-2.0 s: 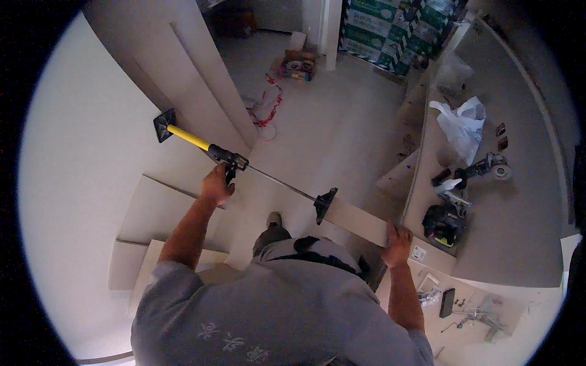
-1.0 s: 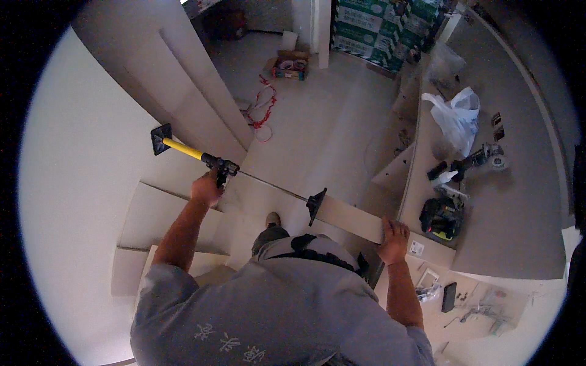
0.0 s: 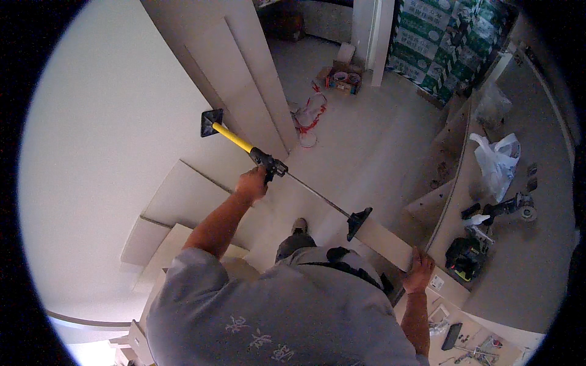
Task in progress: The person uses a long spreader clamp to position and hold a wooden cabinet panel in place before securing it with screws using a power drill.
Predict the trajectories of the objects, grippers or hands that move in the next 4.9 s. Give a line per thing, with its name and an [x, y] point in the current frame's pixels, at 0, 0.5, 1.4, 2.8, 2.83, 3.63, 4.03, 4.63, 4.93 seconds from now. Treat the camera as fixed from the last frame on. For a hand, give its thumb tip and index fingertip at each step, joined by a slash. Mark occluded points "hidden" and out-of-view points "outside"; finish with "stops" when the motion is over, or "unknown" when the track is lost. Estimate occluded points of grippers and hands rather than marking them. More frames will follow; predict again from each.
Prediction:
yellow and black spreader clamp: [275, 166] [277, 166] [275, 165] [272, 166] [271, 166] [260, 160] [261, 155] [262, 150] [261, 148]
left hand: [262, 184]/[263, 170] [265, 184]/[265, 168] [268, 186]/[265, 170] [261, 183]/[262, 170] [259, 183]/[260, 169] [258, 185]/[260, 159] [266, 172]/[268, 151] [271, 169]/[276, 151] [260, 169]/[265, 154]
right hand: [403, 271]/[416, 248] [405, 271]/[416, 249] [399, 269]/[415, 247] [400, 270]/[415, 248] [400, 269]/[415, 247] [393, 267]/[409, 245] [390, 261]/[407, 238] stops

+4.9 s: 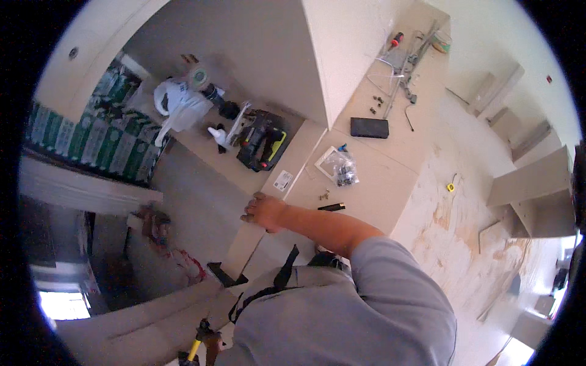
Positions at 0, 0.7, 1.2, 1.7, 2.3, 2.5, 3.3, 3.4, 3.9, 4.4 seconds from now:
left hand: [221, 329]/[209, 323] [223, 330]/[213, 327] [225, 326]/[212, 324] [224, 316]/[220, 314] [287, 300]/[287, 295] [302, 292]/[302, 288] [347, 266]/[343, 265] [347, 261]/[344, 262] [333, 249]/[329, 258] [308, 201]/[299, 201]
right hand: [268, 228]/[245, 219] [274, 225]/[248, 214] [278, 228]/[248, 212] [298, 246]/[284, 231] [361, 270]/[358, 257] [379, 254]/[376, 241] [413, 216]/[403, 202] [418, 206]/[409, 192] [426, 154]/[420, 145] [419, 138]/[413, 133]

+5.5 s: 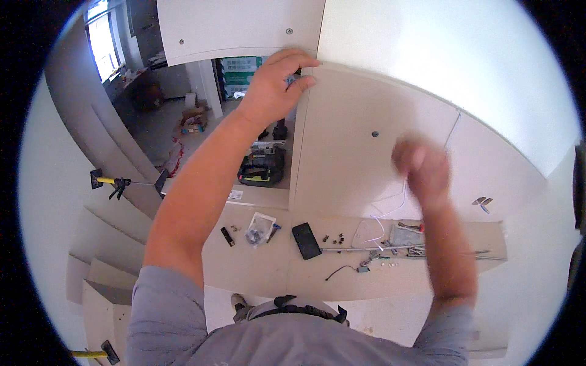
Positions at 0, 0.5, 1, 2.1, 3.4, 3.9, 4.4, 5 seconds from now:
left hand: [307, 82]/[310, 64] [309, 79]/[314, 63] [310, 79]/[315, 62] [314, 75]/[316, 62] [313, 83]/[316, 63] [312, 82]/[312, 60] [312, 82]/[316, 60] [297, 99]/[296, 81]
right hand: [401, 152]/[400, 166] [339, 14]/[351, 33] [338, 26]/[339, 44] [319, 93]/[336, 63] [315, 100]/[327, 58] stops

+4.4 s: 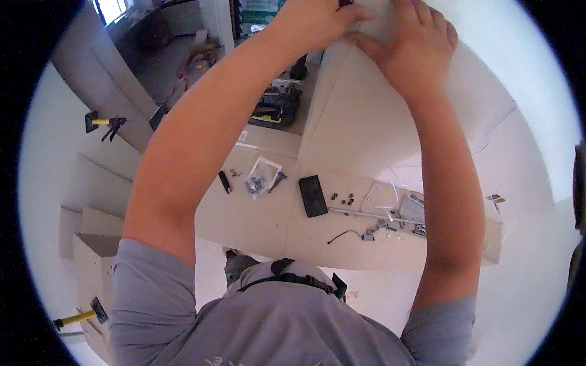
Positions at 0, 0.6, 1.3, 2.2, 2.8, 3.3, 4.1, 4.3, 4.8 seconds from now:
left hand: [364, 14]/outside [342, 27]/[343, 8] [297, 73]/[308, 81] [190, 205]/[189, 202] [216, 233]/[217, 226] stops
right hand: [363, 31]/outside [362, 33]/outside [367, 36]/outside [365, 38]/outside [375, 45]/[398, 1] [382, 44]/[400, 1] [383, 44]/[403, 1] stops

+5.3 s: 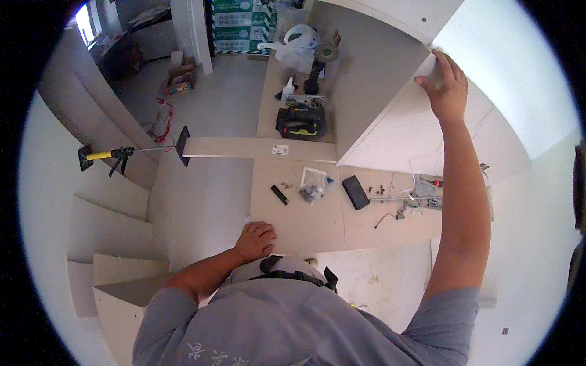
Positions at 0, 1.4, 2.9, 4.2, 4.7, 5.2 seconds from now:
left hand: [272, 247]/[274, 237] [264, 243]/[267, 230] [255, 232]/[256, 215] [266, 240]/[264, 223] stops
right hand: [418, 77]/[436, 51] [378, 233]/[387, 220] [383, 254]/[384, 235] stops

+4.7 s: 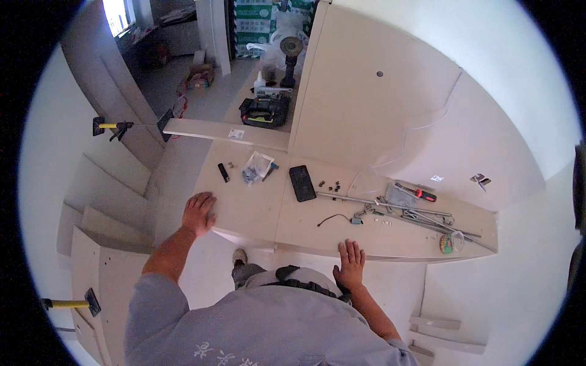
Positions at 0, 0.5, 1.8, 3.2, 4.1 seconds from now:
left hand: [213, 218]/[214, 199] [213, 217]/[214, 199] [213, 217]/[214, 200] [216, 217]/[215, 199] [156, 231]/[158, 229]
right hand: [337, 268]/[341, 244] [338, 267]/[342, 244] [338, 267]/[343, 244] [340, 264]/[345, 244] [212, 214]/[209, 206]

